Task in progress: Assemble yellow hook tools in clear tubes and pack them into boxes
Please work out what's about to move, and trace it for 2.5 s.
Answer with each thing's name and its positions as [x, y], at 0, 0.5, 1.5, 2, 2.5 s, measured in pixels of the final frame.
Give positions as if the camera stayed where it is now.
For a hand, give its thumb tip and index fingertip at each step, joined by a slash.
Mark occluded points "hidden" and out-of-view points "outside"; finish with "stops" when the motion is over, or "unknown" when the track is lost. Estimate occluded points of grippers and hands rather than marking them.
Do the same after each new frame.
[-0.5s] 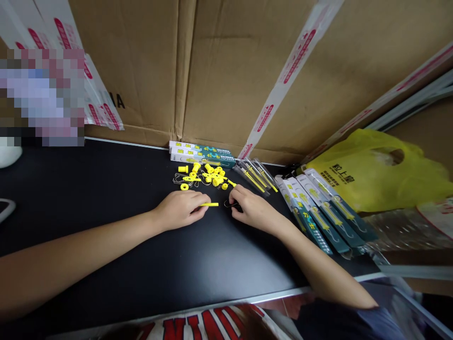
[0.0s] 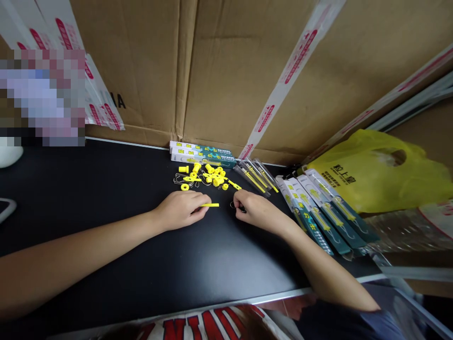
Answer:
metal wire hook: [234, 206] [217, 209] [217, 213] [219, 197] [216, 209]
left hand: [205, 207]/[206, 209] [205, 209]/[211, 207] [209, 211]/[210, 211] [215, 210]/[216, 211] [211, 210]/[212, 213]
right hand: [241, 209]/[239, 209] [221, 210]/[221, 209] [219, 212]/[220, 213] [217, 208]/[220, 215] [217, 216]/[220, 215]

